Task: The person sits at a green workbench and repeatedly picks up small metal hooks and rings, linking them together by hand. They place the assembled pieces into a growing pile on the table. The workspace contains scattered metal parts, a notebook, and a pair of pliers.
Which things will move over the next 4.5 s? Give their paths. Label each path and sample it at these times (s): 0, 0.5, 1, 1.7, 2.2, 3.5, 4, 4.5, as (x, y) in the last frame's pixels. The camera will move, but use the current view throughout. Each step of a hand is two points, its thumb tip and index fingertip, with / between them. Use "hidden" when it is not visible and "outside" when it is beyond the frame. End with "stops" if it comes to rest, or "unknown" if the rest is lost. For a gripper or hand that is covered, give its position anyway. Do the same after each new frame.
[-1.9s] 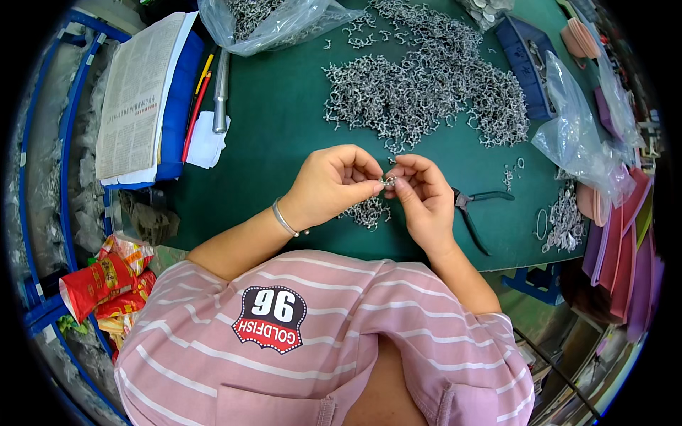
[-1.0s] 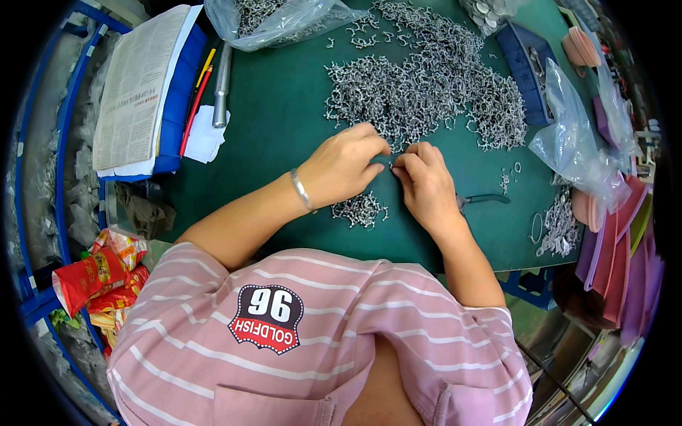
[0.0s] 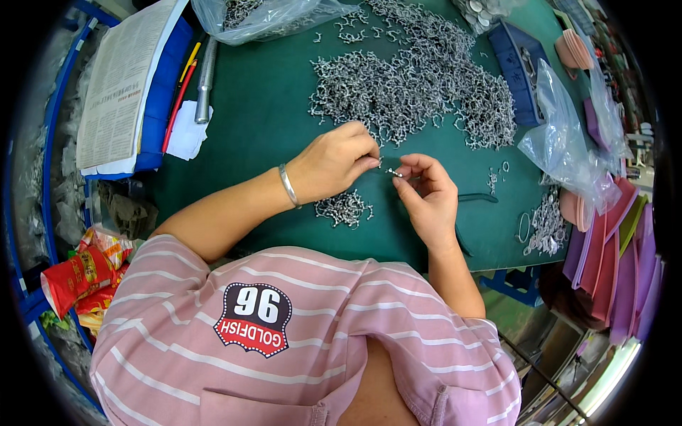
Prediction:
small silver metal hook: (395, 173) (393, 166) (484, 113) hidden hidden hidden hidden hidden
small silver metal hook: (380, 162) (378, 165) (372, 163) (379, 170) (381, 169) (371, 176) (372, 178) hidden
left hand: (371, 165)/(375, 153) (370, 181)/(377, 160) (356, 165)/(361, 158) (365, 169)/(371, 159) (360, 158)/(358, 158) (361, 173)/(365, 164) (361, 171)/(365, 164) (352, 194)/(355, 187)
right hand: (396, 179)/(402, 160) (403, 169)/(405, 162) (492, 107)/(490, 94) (389, 177)/(390, 164) (386, 176)/(390, 168) (377, 184)/(393, 161) (379, 185)/(393, 170) (394, 174)/(394, 165)

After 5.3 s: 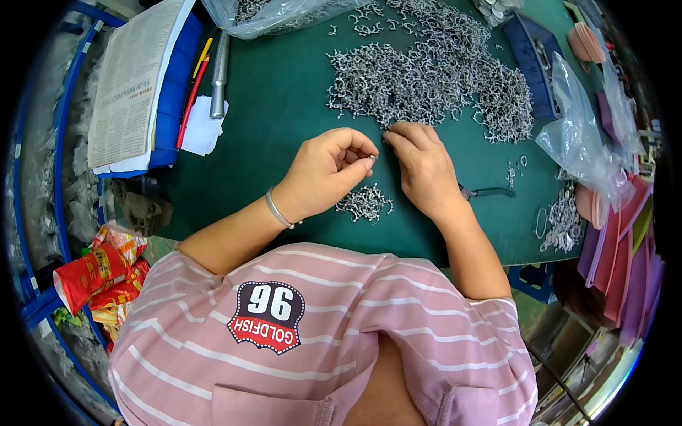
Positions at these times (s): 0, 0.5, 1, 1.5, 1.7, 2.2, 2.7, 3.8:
small silver metal hook: (373, 158) (381, 166) (387, 183) (375, 186) hidden hidden hidden hidden
left hand: (367, 164)/(371, 153) (378, 175)/(384, 145) (374, 182)/(381, 171) (367, 187)/(371, 181) (372, 179)/(377, 169) (381, 165)/(383, 158) (383, 164)/(383, 159) (377, 161)/(383, 158)
right hand: (404, 153)/(391, 137) (391, 171)/(392, 162) (404, 176)/(403, 169) (406, 162)/(413, 156) (407, 165)/(412, 160) (403, 164)/(405, 153) (401, 168)/(412, 157) (399, 177)/(424, 151)

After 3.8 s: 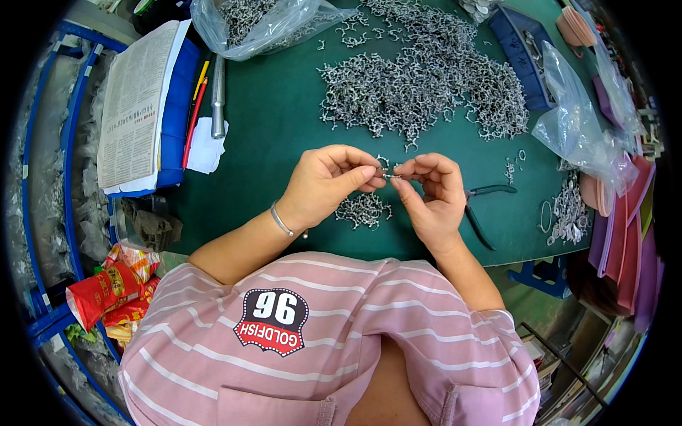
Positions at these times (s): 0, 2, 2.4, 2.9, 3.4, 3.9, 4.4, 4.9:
small silver metal hook: hidden hidden hidden hidden hidden (401, 159) (374, 170) (369, 171)
left hand: (371, 169)/(377, 165) (370, 170)/(373, 152) (372, 203)/(374, 196) (371, 189)/(363, 186) (372, 190)/(374, 184) (370, 186)/(373, 175) (365, 174)/(369, 149) (363, 172)/(367, 144)
right hand: (394, 183)/(416, 156) (398, 187)/(416, 155) (401, 181)/(420, 152) (402, 182)/(400, 174) (400, 181)/(400, 177) (410, 163)/(414, 159) (411, 144)/(414, 134) (419, 155)/(418, 149)

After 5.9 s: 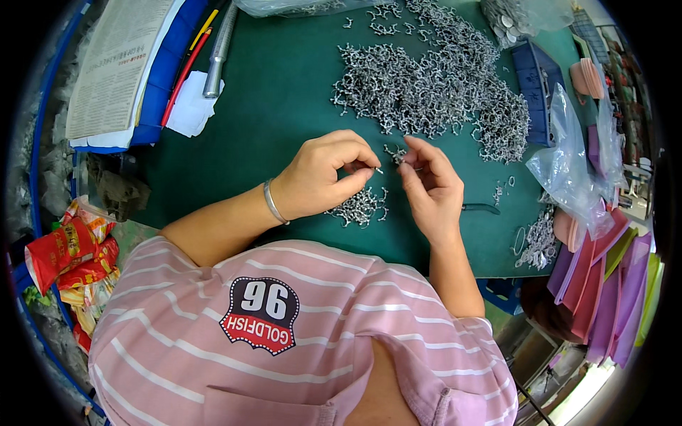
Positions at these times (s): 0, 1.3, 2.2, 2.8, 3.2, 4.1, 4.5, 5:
small silver metal hook: (378, 170) (369, 183) (380, 180) (380, 173) (382, 176) hidden hidden hidden
small silver metal hook: hidden hidden hidden hidden hidden (395, 153) (390, 152) (374, 181)
left hand: (366, 172)/(373, 164) (360, 181)/(362, 175) (371, 183)/(377, 167) (368, 177)/(372, 168) (368, 179)/(373, 172) (378, 152)/(386, 145) (378, 145)/(378, 144) (357, 166)/(358, 159)
right hand: (403, 166)/(405, 146) (386, 179)/(386, 175) (390, 175)/(390, 173) (400, 168)/(399, 160) (400, 171)/(398, 163) (405, 157)/(409, 151) (409, 155)/(400, 152) (387, 178)/(387, 170)

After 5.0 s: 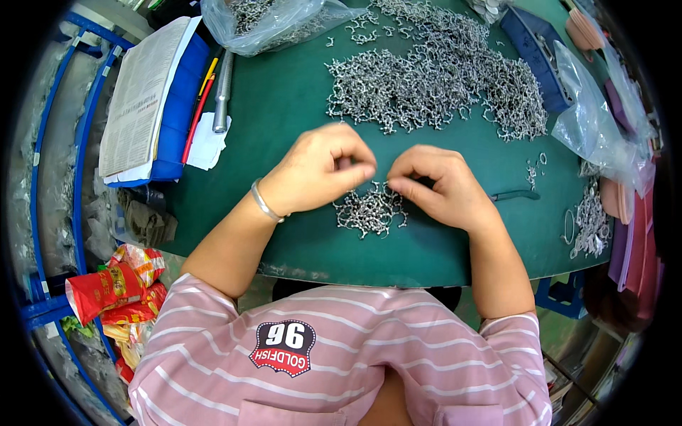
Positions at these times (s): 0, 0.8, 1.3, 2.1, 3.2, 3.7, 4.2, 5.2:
small silver metal hook: hidden (408, 143) (394, 159) (393, 154) (389, 154) (383, 188) hidden hidden
small silver metal hook: hidden hidden hidden hidden hidden hidden (399, 156) (384, 142)
left hand: (365, 172)/(365, 165) (363, 147)/(369, 133) (388, 162)/(389, 141) (384, 161)/(384, 140) (373, 155)/(376, 149) (370, 185)/(376, 181) (385, 147)/(385, 135) (368, 143)/(369, 128)
right hand: (399, 179)/(397, 171) (418, 143)/(417, 138) (402, 149)/(396, 146) (397, 165)/(398, 151) (403, 156)/(397, 144) (411, 153)/(415, 146) (410, 157)/(413, 152) (397, 151)/(400, 142)

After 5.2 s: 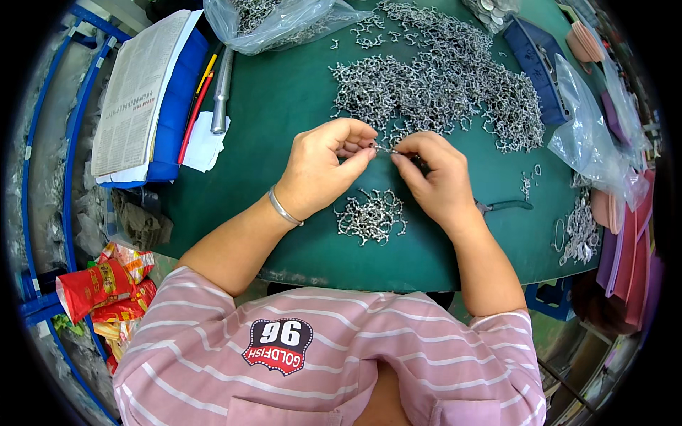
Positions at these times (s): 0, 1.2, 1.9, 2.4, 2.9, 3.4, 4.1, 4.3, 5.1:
small silver metal hook: (385, 149) (406, 164) (416, 159) hidden hidden hidden hidden hidden hidden
small silver metal hook: hidden hidden hidden hidden (412, 130) (409, 152) (417, 161) (409, 184) hidden
left hand: (370, 150)/(371, 136) (375, 156)/(377, 148) (371, 170)/(373, 162) (384, 173)/(387, 156) (377, 160)/(382, 151) (385, 191)/(387, 180) (381, 157)/(386, 154) (382, 160)/(385, 155) (361, 150)/(362, 143)
right hand: (398, 159)/(401, 151) (403, 169)/(400, 156) (432, 156)/(430, 147) (404, 176)/(405, 167) (416, 141)/(416, 128) (415, 151)/(409, 144) (424, 159)/(417, 153) (420, 178)/(409, 175) (408, 156)/(408, 143)

